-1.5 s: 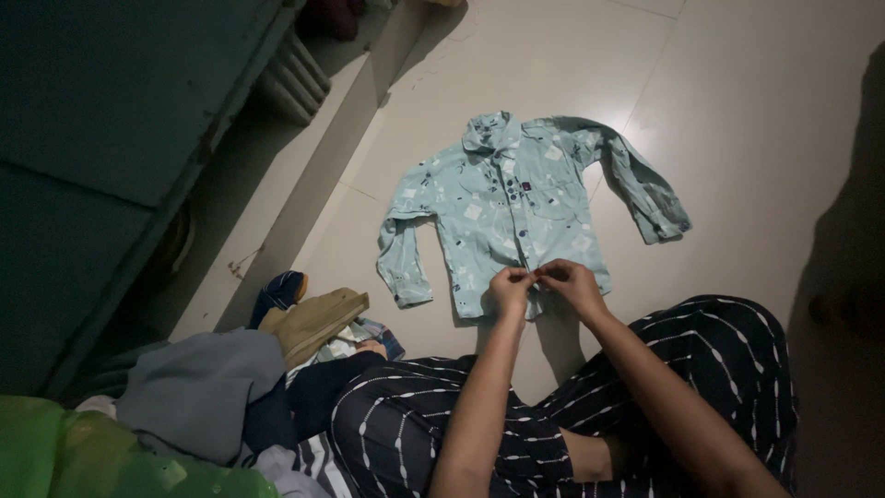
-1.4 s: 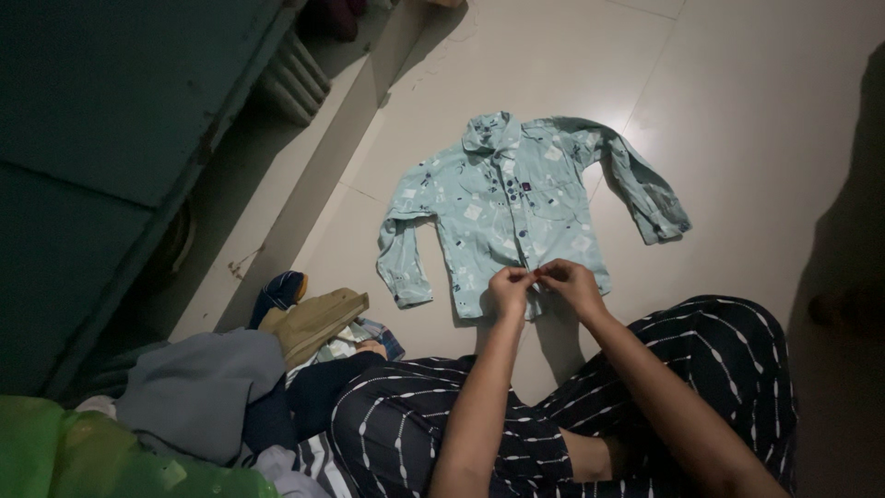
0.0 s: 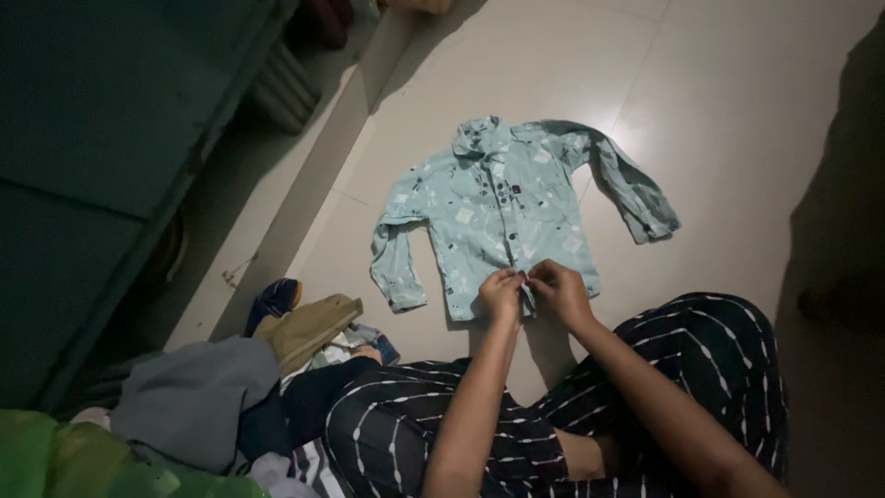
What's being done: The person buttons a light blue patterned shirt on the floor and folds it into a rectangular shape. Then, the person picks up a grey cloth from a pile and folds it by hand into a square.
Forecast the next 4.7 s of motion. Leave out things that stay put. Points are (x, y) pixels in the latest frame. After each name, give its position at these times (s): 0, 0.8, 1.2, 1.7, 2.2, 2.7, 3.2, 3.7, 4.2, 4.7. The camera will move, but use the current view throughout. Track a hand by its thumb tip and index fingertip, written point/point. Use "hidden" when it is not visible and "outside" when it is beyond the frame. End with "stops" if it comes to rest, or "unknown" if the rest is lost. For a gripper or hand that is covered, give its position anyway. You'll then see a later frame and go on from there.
light blue patterned shirt: (507, 223) (514, 221) (512, 224) (511, 222) (511, 224) (511, 227) (511, 230) (509, 233) (506, 235) (508, 241)
left hand: (522, 273)/(515, 270) (528, 276)/(523, 276) (528, 277)/(523, 278) (525, 270)/(526, 275) (522, 276)/(521, 278) (517, 283)/(508, 278) (478, 309)/(456, 289) (446, 307)/(442, 305) (486, 316)/(487, 308) (434, 308)/(427, 310)
right hand: (530, 281)/(534, 274) (541, 274)/(544, 271) (539, 277)/(541, 276) (536, 277)/(541, 271) (539, 277)/(536, 278) (543, 283)/(553, 280) (571, 298)/(600, 262) (619, 284)/(624, 278) (559, 306)/(555, 292) (557, 324)/(555, 315)

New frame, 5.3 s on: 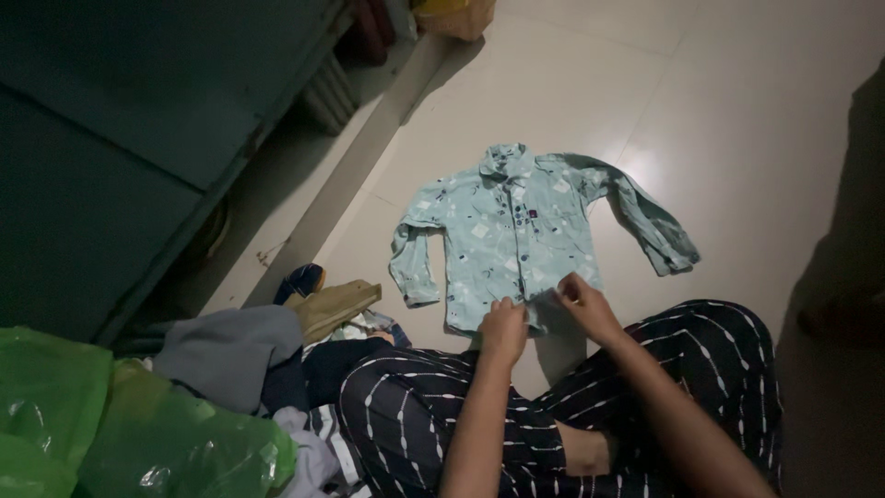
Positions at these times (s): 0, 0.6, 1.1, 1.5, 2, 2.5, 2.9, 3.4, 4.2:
light blue patterned shirt: (519, 243) (520, 247) (520, 247) (520, 247) (527, 223) (521, 199) stops
left hand: (523, 323)/(523, 316) (516, 295)/(490, 263) (522, 260)/(505, 229) (495, 211)/(469, 190) (449, 195)/(425, 177) (488, 222)/(471, 194) (523, 263)/(508, 236) (519, 295)/(491, 267) (536, 298)/(502, 282)
right hand: (558, 296)/(563, 292) (533, 288)/(543, 252) (525, 257)/(536, 223) (540, 200)/(558, 173) (564, 174)/(577, 147) (575, 203)/(589, 171) (525, 265)/(533, 233) (504, 271)/(499, 256) (485, 224)/(470, 191)

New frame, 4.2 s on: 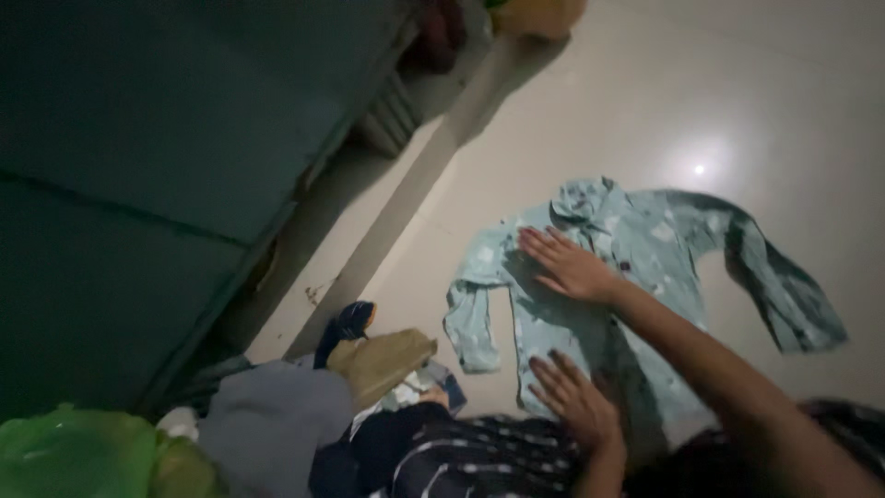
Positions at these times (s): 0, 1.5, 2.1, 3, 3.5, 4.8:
light blue patterned shirt: (608, 297) (609, 292) (611, 294) (616, 278) (616, 280) (659, 182)
left hand: (593, 370)/(554, 348) (554, 221)/(558, 216) (559, 220)/(559, 213) (618, 276)/(613, 246) (581, 258)/(564, 230) (574, 98)/(565, 80)
right hand: (538, 279)/(523, 240) (579, 262)/(578, 250) (565, 240)/(576, 229) (599, 193)/(605, 191) (597, 218)/(617, 177) (746, 111)/(754, 93)

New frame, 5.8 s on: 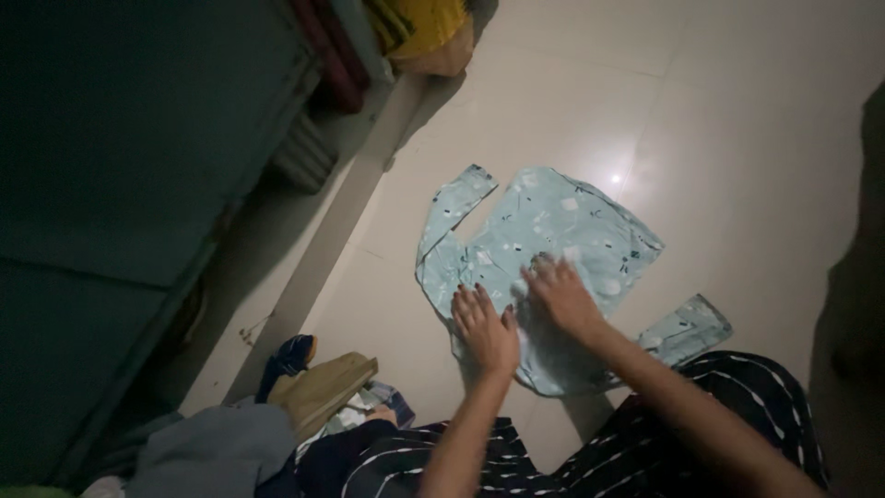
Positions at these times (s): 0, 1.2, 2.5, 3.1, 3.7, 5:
light blue patterned shirt: (553, 277) (520, 267) (535, 289) (543, 292) (551, 301) (549, 309)
left hand: (511, 308)/(477, 283) (491, 311)/(470, 274) (476, 270)/(469, 250) (483, 277)/(464, 246) (483, 276)/(468, 247) (465, 309)/(463, 310)
right hand: (541, 294)/(529, 267) (587, 263)/(604, 234) (500, 283)/(493, 253) (609, 241)/(616, 209) (522, 173)/(516, 157) (513, 291)/(518, 266)

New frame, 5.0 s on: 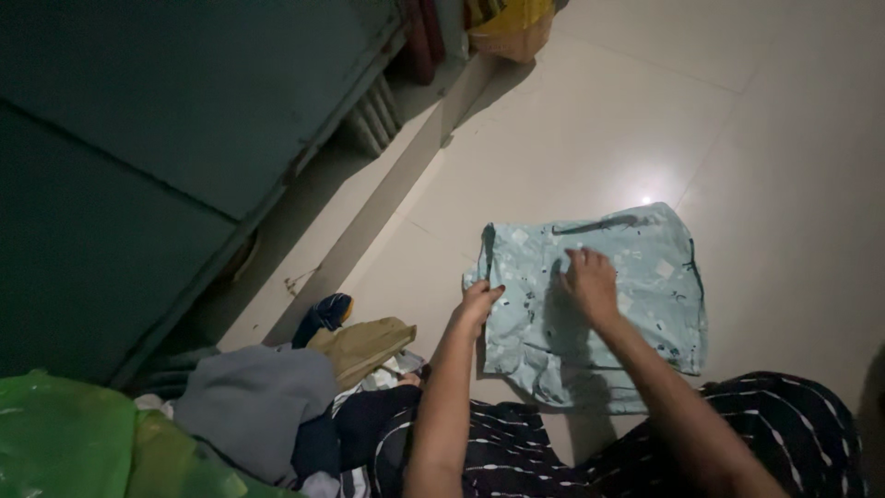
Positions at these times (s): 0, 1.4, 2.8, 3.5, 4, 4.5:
left hand: (506, 287)/(503, 287) (501, 252)/(479, 220) (507, 311)/(496, 305) (551, 335)/(531, 302) (561, 344)/(535, 303) (556, 328)/(540, 299)
right hand: (560, 274)/(569, 251) (652, 211)/(662, 204) (522, 290)/(540, 278) (494, 301)/(490, 263) (495, 230)/(484, 204) (577, 357)/(571, 360)

